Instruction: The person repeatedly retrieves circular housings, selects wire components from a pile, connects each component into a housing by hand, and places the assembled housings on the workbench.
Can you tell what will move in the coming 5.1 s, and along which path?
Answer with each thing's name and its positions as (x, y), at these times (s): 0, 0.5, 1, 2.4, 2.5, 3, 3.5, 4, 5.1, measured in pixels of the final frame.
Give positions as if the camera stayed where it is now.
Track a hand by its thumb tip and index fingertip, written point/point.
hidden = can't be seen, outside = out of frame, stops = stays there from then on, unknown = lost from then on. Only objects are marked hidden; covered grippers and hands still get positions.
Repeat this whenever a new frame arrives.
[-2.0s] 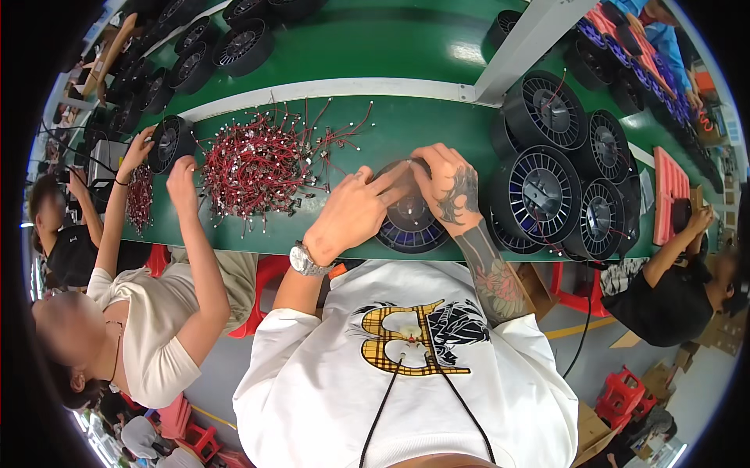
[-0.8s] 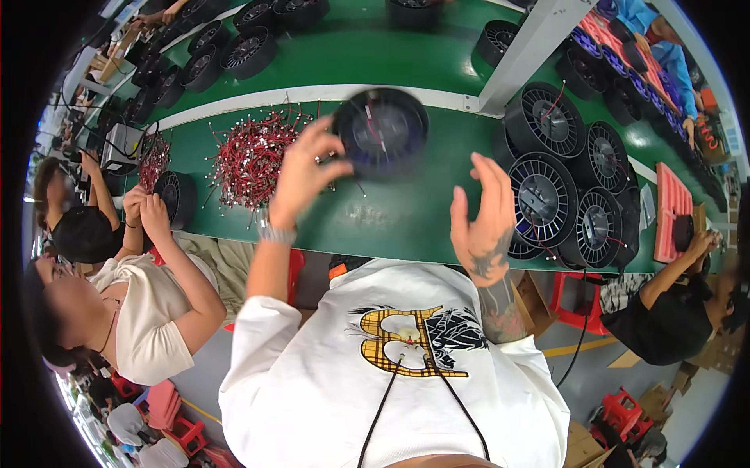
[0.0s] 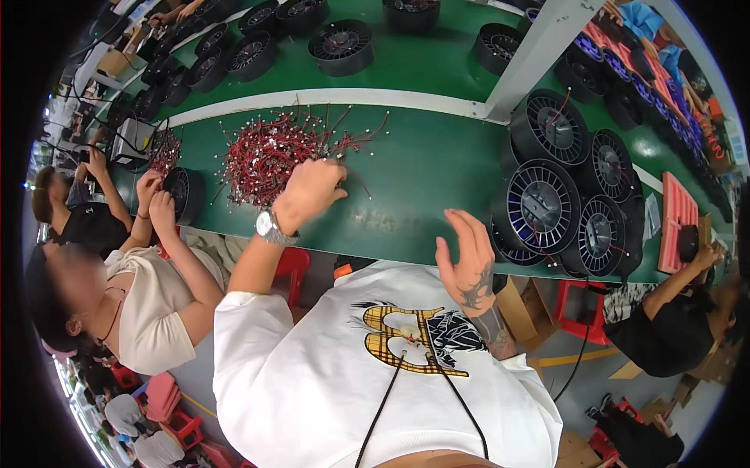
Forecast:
black circular fan housing: (539, 206) (539, 206) (539, 206) (539, 206) (539, 206) (539, 206) (530, 202) (416, 183) (431, 203)
red wire with connectors: hidden (345, 163) (347, 156) (398, 178) (404, 184) (466, 233) (567, 292) (470, 260) hidden
left hand: (342, 191)/(336, 183) (335, 168)/(336, 161) (334, 158)/(335, 148) (391, 180)/(381, 166) (400, 182)/(387, 170) (454, 226)/(445, 204) (479, 230)/(487, 211) (413, 235)/(412, 224) (403, 243)/(401, 227)
right hand: (444, 241)/(449, 212) (418, 230)/(417, 202) (396, 221)/(394, 195) (399, 198)/(398, 186) (398, 206)/(400, 201) (478, 231)/(481, 221) (579, 265)/(595, 257) (479, 241)/(480, 232) (443, 205)/(446, 193)

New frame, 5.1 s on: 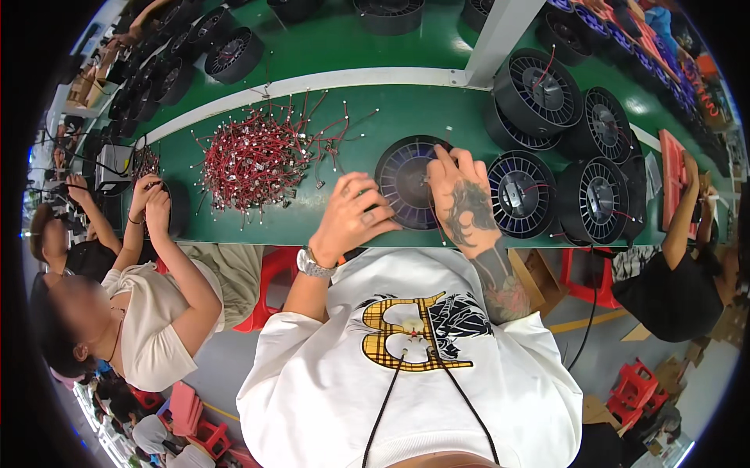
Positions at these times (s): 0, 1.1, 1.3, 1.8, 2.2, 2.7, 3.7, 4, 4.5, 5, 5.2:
black circular fan housing: (416, 181) (396, 193) (394, 191) (391, 190) (388, 188) (380, 187) (378, 187) (382, 186) (365, 182) (286, 71) (317, 39)
left hand: (394, 227)/(389, 211) (373, 187)/(385, 170) (370, 189)/(395, 168) (371, 191)/(398, 172) (372, 195)/(397, 172) (372, 196)/(398, 173) (371, 194)/(393, 175) (364, 194)/(390, 173) (374, 233)/(372, 215) (338, 115)/(312, 101) (331, 63)/(311, 54)
right hand: (430, 182)/(432, 169) (404, 157)/(404, 150) (402, 154)/(403, 147) (403, 153)/(404, 146) (404, 152)/(403, 146) (405, 149)/(404, 136) (400, 146)/(399, 138) (397, 147)/(397, 140) (404, 155)/(401, 129) (445, 196)/(447, 155) (447, 203)/(450, 163)

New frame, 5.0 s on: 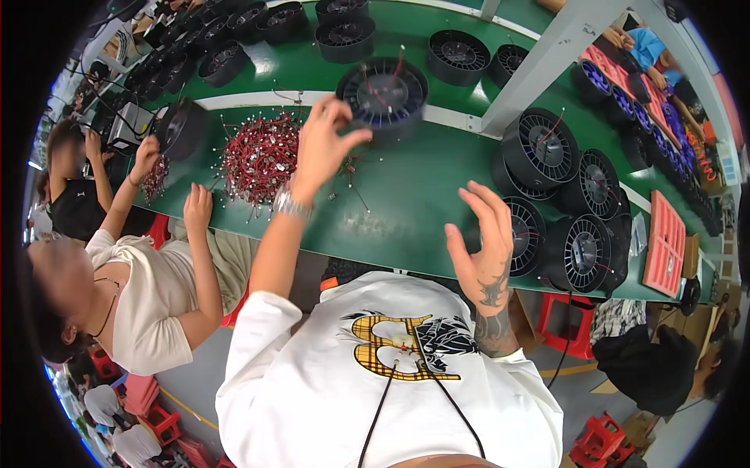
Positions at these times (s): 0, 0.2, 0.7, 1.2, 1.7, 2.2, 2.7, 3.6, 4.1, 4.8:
black circular fan housing: (382, 97) (380, 67) (373, 63) stops
black circular fan housing: (457, 56) (457, 56) (457, 56) (457, 56) (457, 56) (457, 56) (457, 56) (457, 56) (457, 56) (386, 37)
red wire with connectors: hidden hidden hidden (352, 162) (349, 153) (379, 198) (386, 202) (378, 224) (403, 257) (434, 249)
left hand: (368, 136)/(348, 118) (369, 86)/(353, 73) (369, 160)/(361, 153) (344, 164)/(343, 159) (332, 136)/(338, 133) (363, 154)/(358, 144) (383, 204)/(385, 193) (379, 202)/(379, 195) (399, 243)/(410, 209) (374, 59)/(374, 46)
right hand: (455, 227)/(464, 192) (456, 233)/(465, 199) (451, 243)/(458, 214) (422, 237)/(423, 210) (391, 202)/(393, 168) (384, 213)/(391, 189) (391, 217)/(391, 197) (385, 256)/(380, 249) (416, 246)/(410, 236) (442, 238)/(441, 228)

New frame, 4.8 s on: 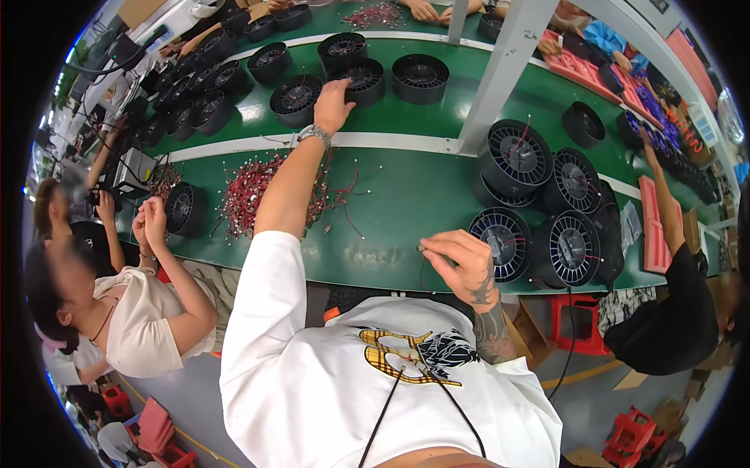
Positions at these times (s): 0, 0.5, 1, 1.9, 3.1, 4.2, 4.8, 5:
black circular fan housing: (359, 81) (382, 148) (395, 239) (393, 239) (396, 231) (401, 231) (400, 139) (396, 103)
red wire with connectors: (422, 264) (433, 252) (396, 225) (412, 215) (417, 211) hidden hidden hidden
left hand: (353, 102)/(352, 90) (365, 182)/(368, 174) (402, 285)/(404, 272) (399, 250)/(411, 232) (396, 251)/(410, 234) (388, 279)/(393, 263) (378, 168)/(372, 153) (388, 118)/(380, 107)
right hand: (428, 254)/(426, 244) (435, 248)/(434, 234) (402, 227)/(398, 218) (417, 218)/(419, 213) (422, 213)/(423, 206) (420, 215)/(421, 206) (453, 257)/(459, 231) (445, 265)/(449, 240)

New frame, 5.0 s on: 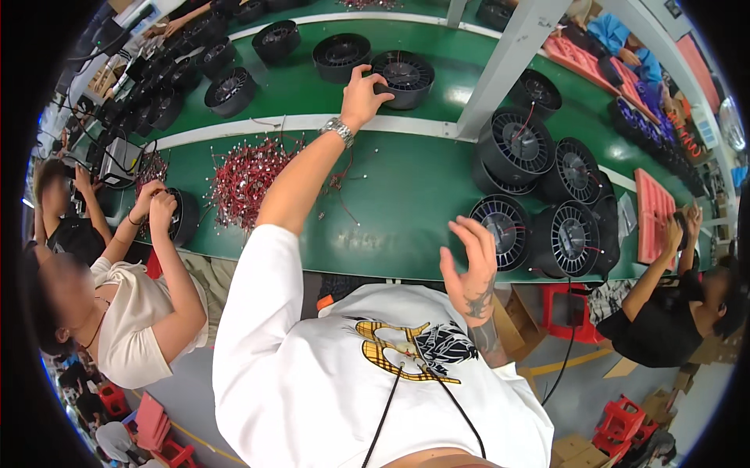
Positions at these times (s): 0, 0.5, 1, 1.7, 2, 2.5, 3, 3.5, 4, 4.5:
black circular fan housing: (402, 78) (372, 64) stops
black circular fan housing: (342, 56) (342, 56) (342, 56) (342, 56) (342, 56) (307, 54) (290, 78) (408, 218) (410, 226) (413, 232)
red wire with connectors: hidden hidden (367, 126) (390, 191) (410, 210) (427, 237) (436, 254) (407, 223) (420, 204) (421, 203)
left hand: (389, 96)/(381, 84) (358, 159)/(354, 155) (366, 131)/(365, 131) (373, 194)/(371, 194) (399, 241)/(398, 236) (301, 76)/(300, 64) (272, 107)/(269, 100) (377, 257)/(379, 250) (385, 265)/(386, 238) (413, 257)/(414, 220)
right hand: (448, 250)/(453, 224) (434, 248)/(434, 224) (410, 227)/(410, 203) (406, 201)/(403, 187) (407, 199)/(405, 187) (445, 228)/(446, 216) (449, 245)/(449, 233) (418, 216)/(413, 207) (426, 202)/(425, 194) (426, 206)/(425, 198)

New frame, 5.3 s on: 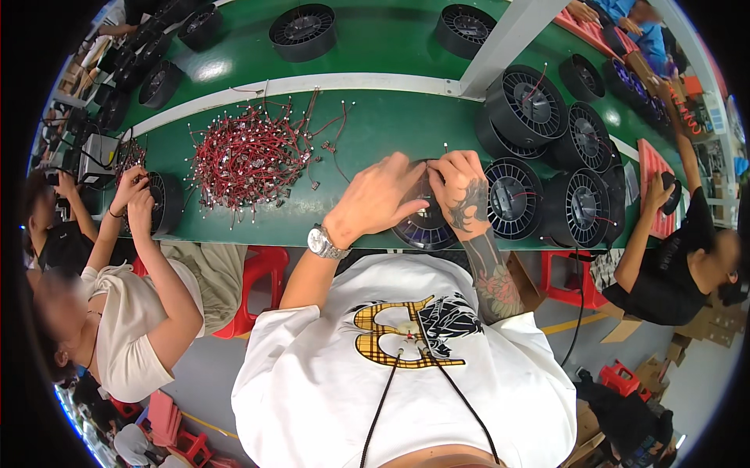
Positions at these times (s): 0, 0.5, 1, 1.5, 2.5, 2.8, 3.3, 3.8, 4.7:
black circular fan housing: (427, 207) (429, 205) (433, 205) (437, 204) (433, 200) (433, 199) (348, 39) (323, 30) (323, 30)
left hand: (423, 204)/(421, 165) (423, 204)/(421, 166) (422, 202)/(420, 167) (421, 199)/(421, 166) (390, 223)/(394, 198) (393, 236)/(389, 215) (335, 69)/(318, 55) (349, 113)/(333, 109) (380, 148)/(382, 152)
right hand: (432, 171)/(431, 163) (433, 166)/(439, 149) (433, 166)/(434, 156) (430, 162)/(433, 156) (433, 172)/(431, 155) (440, 190)/(431, 166) (480, 235)/(480, 206) (465, 238)/(459, 211) (401, 179)/(397, 162)

